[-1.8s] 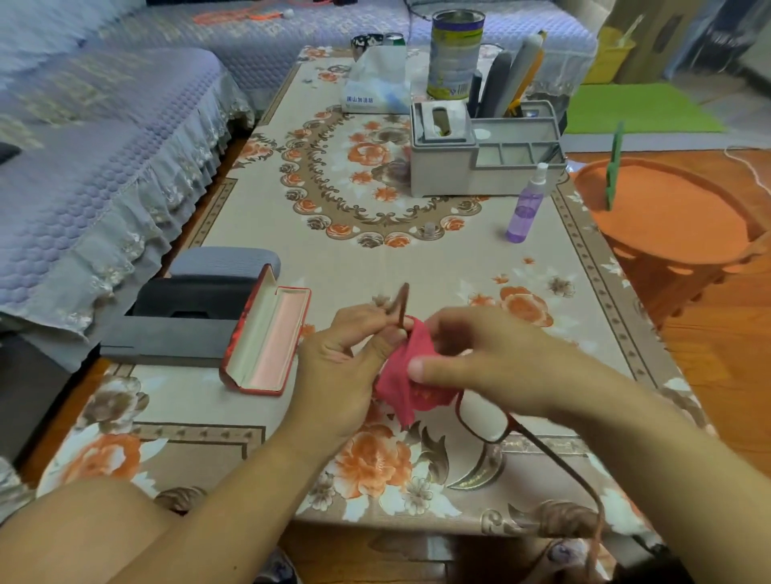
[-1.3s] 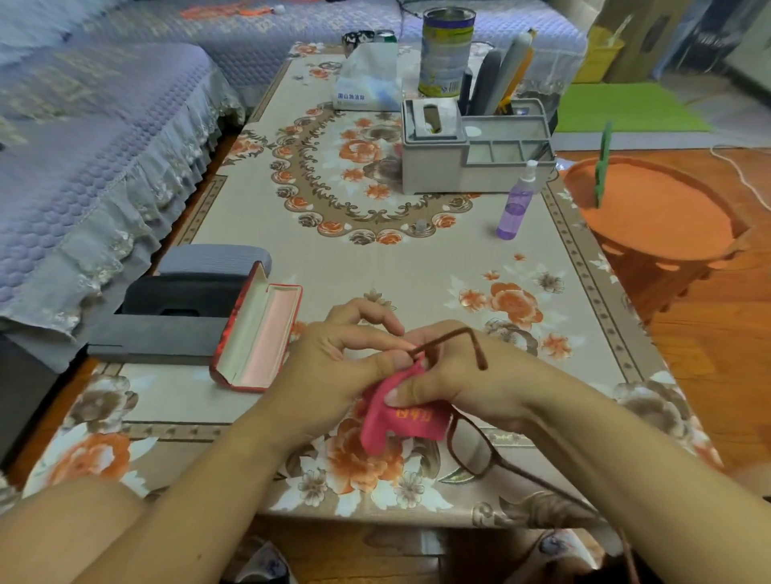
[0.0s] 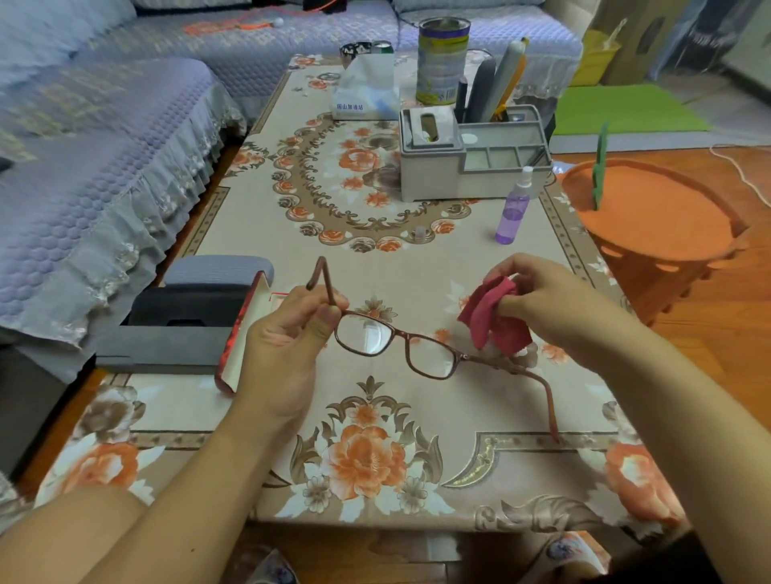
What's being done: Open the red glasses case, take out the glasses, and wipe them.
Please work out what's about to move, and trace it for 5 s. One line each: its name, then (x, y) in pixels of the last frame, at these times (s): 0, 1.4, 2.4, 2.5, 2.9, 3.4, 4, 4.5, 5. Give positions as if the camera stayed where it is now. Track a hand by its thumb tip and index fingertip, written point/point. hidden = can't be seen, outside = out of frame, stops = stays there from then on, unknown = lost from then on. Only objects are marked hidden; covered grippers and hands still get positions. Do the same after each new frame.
red-brown framed glasses: (400, 342) (402, 359) (401, 366) (405, 367) (402, 372) (396, 369) (406, 400) (427, 421) (435, 422)
pink-red cleaning cloth: (492, 315) (429, 412) (436, 423) (439, 425) (406, 409) (427, 425) (409, 419) (393, 402) (397, 417)
left hand: (339, 302)/(355, 293) (351, 309)/(370, 305) (356, 310)/(370, 305) (357, 310)/(371, 304) (361, 320)/(382, 316) (348, 315)/(365, 307) (367, 334)/(383, 328) (376, 338)/(393, 329) (394, 342)/(403, 339)
right hand: (499, 306)/(486, 287) (401, 389)/(414, 410) (429, 423)/(429, 442) (429, 424)/(430, 441) (407, 410)/(395, 410) (423, 429)/(413, 440) (398, 393)/(393, 421) (377, 395)/(371, 396) (382, 405)/(386, 415)

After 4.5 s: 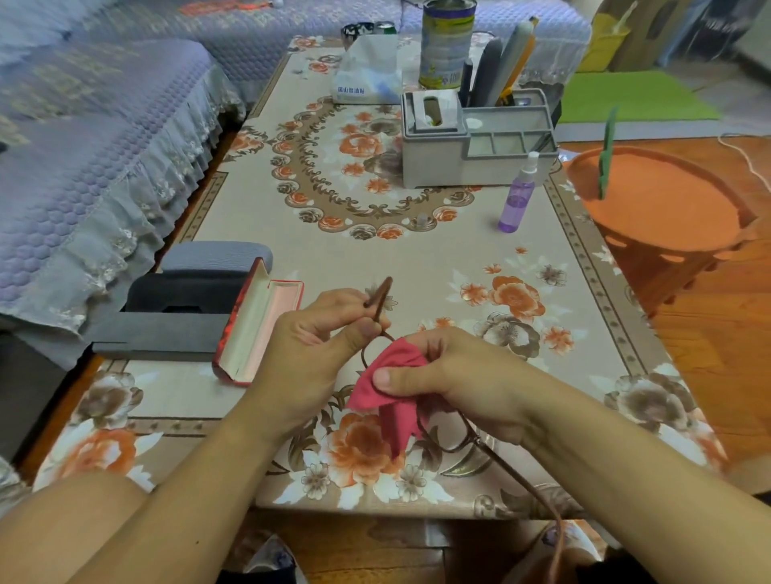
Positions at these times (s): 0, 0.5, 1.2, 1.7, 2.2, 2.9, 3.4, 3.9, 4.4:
red-brown framed glasses: (428, 409) (436, 411) (447, 420) (398, 337) (404, 335) (396, 349) (392, 338) (406, 350) (429, 386)
pink-red cleaning cloth: (393, 390) (397, 406) (391, 388) (533, 260) (440, 368) (435, 405) (439, 392) (435, 379) (421, 391)
left hand: (376, 325)/(393, 316) (394, 329)/(404, 326) (401, 340)/(413, 333) (337, 291)/(348, 282) (343, 293)/(353, 282) (346, 295)/(363, 283) (339, 291)/(350, 284) (364, 314)/(377, 308) (383, 323)/(389, 317)
right hand: (376, 383)/(370, 385) (382, 393)/(385, 403) (385, 372)/(380, 375) (526, 255)/(515, 245) (425, 324)/(427, 294) (425, 400)/(409, 405) (430, 377)/(409, 389) (419, 367)/(402, 373) (409, 381)/(377, 346)

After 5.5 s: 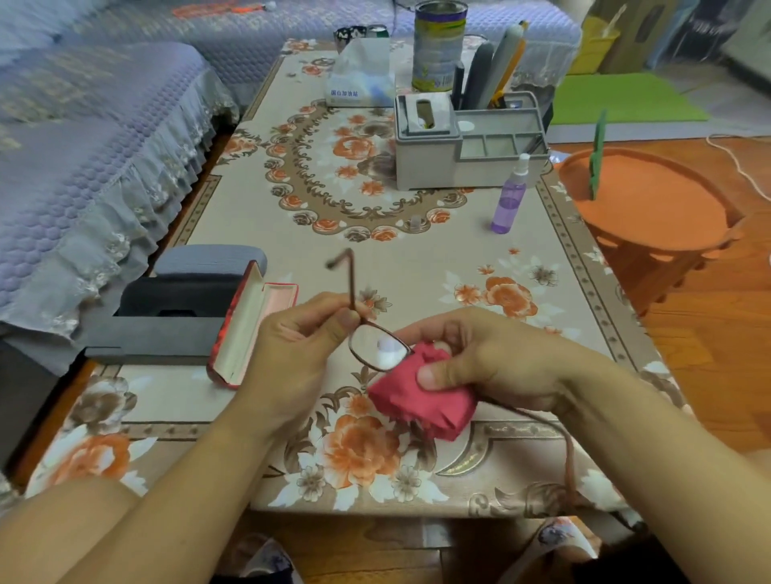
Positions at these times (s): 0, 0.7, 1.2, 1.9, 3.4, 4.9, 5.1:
red-brown framed glasses: (398, 354) (460, 331) (418, 329) stops
pink-red cleaning cloth: (422, 395) (620, 296) (470, 306) (378, 322) (354, 372) (381, 332) (379, 335)
left hand: (355, 311)/(371, 308) (422, 352)/(424, 345) (410, 336)/(415, 305) (318, 334)/(342, 314) (317, 313)/(323, 317) (311, 302)/(321, 296) (313, 307)/(324, 301)
right hand: (417, 386)/(384, 351) (628, 275)/(622, 248) (490, 277)/(457, 274) (442, 267)/(427, 286) (403, 331)/(406, 314) (447, 301)/(428, 290) (438, 307)/(418, 292)

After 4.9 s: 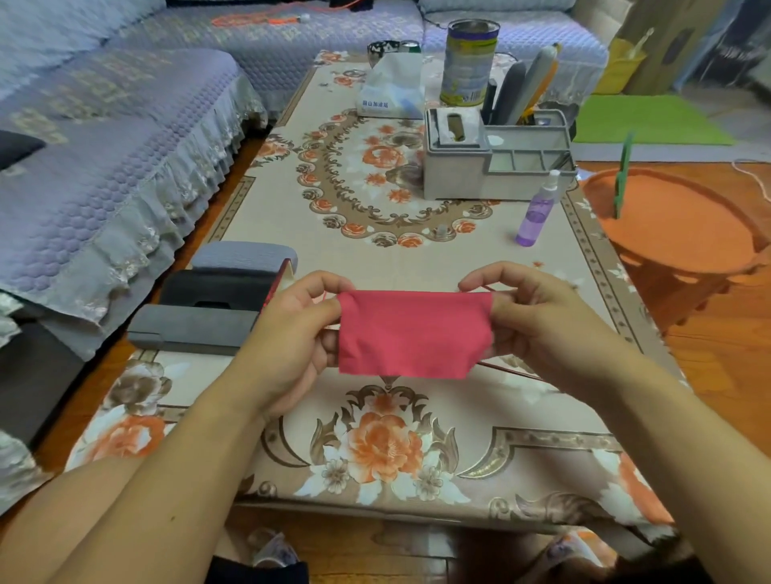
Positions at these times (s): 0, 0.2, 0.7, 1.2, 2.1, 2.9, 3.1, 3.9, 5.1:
pink-red cleaning cloth: (414, 332) (412, 336) (420, 314) (424, 292) (406, 326) (410, 324) (406, 325) (404, 346) (411, 302)
left hand: (349, 300)/(360, 295) (349, 304)/(362, 300) (355, 323)/(376, 315) (354, 307)/(355, 297) (346, 306)/(350, 317) (353, 317)/(352, 296) (351, 307)/(354, 299) (366, 317)/(365, 299) (336, 308)/(349, 237)
right hand: (478, 307)/(461, 295) (470, 312)/(452, 297) (470, 304)/(463, 308) (475, 286)/(463, 281) (464, 326)/(464, 319) (466, 313)/(468, 295) (465, 307)/(466, 308) (457, 322)/(450, 302) (493, 282)/(504, 210)

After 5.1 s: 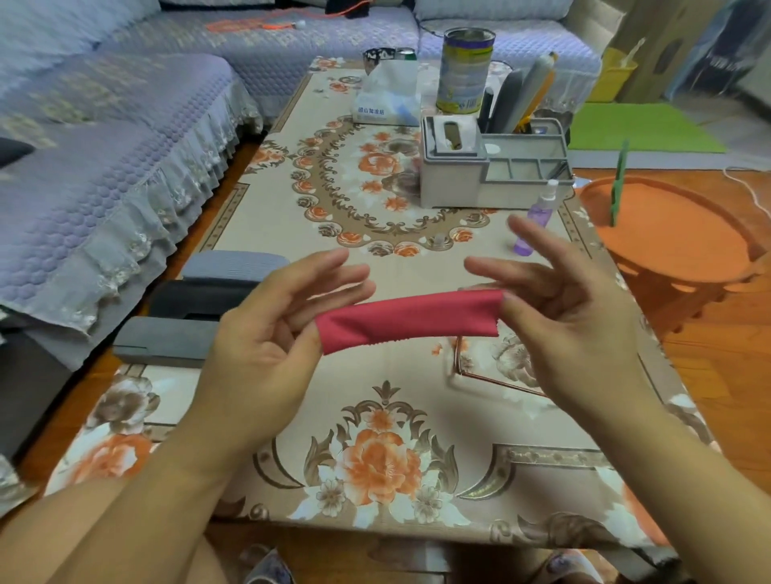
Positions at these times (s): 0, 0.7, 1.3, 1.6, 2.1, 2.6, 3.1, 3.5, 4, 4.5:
red-brown framed glasses: (476, 355) (476, 355) (476, 355) (476, 355) (476, 355) (476, 355) (476, 355) (458, 347) (414, 351) (407, 355)
pink-red cleaning cloth: (410, 319) (435, 343) (392, 374) (303, 274) (263, 334) (273, 340) stops
red glasses case: (282, 303) (282, 303) (282, 303) (282, 303) (224, 349) (266, 334) stops
left hand: (332, 325)/(346, 253) (357, 360)/(395, 350) (336, 429)/(365, 420) (235, 412)/(259, 409) (224, 401)/(229, 378) (215, 385)/(209, 357) (439, 407)/(426, 373) (431, 355)/(439, 349) (423, 366)/(429, 373) (405, 367)/(408, 356)
right hand: (494, 298)/(506, 224) (492, 305)/(490, 298) (426, 339)/(419, 301) (319, 257)/(302, 227) (276, 378)/(275, 373) (269, 428)/(266, 373) (526, 321)/(527, 305) (491, 316)/(485, 318) (439, 360)/(430, 366) (417, 386)/(418, 393)

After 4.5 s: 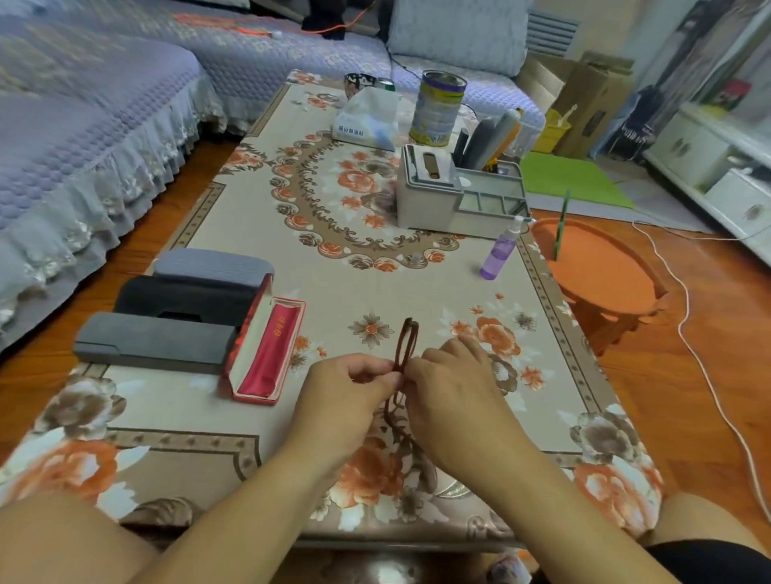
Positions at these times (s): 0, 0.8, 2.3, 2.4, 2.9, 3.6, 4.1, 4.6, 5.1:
red-brown framed glasses: (402, 361) (350, 322) (325, 412) (311, 410) (313, 370) (290, 351) (274, 320) (281, 321) (271, 348)
red glasses case: (264, 343) (264, 343) (264, 343) (264, 343) (264, 343) (264, 343) (257, 324) (268, 321) (266, 343)
left hand: (398, 372)/(402, 362) (354, 325)/(351, 320) (325, 397)/(329, 400) (318, 390)/(321, 396) (311, 375)/(317, 385) (291, 350)/(296, 370) (210, 340)/(233, 351) (240, 339)/(241, 323) (235, 331)/(235, 312)
right hand: (410, 390)/(407, 397) (409, 374)/(404, 364) (336, 384)/(326, 393) (322, 372)/(314, 374) (314, 379)/(308, 390) (279, 347)/(278, 354) (264, 322)/(280, 336) (274, 321)/(297, 335) (299, 339)/(300, 346)

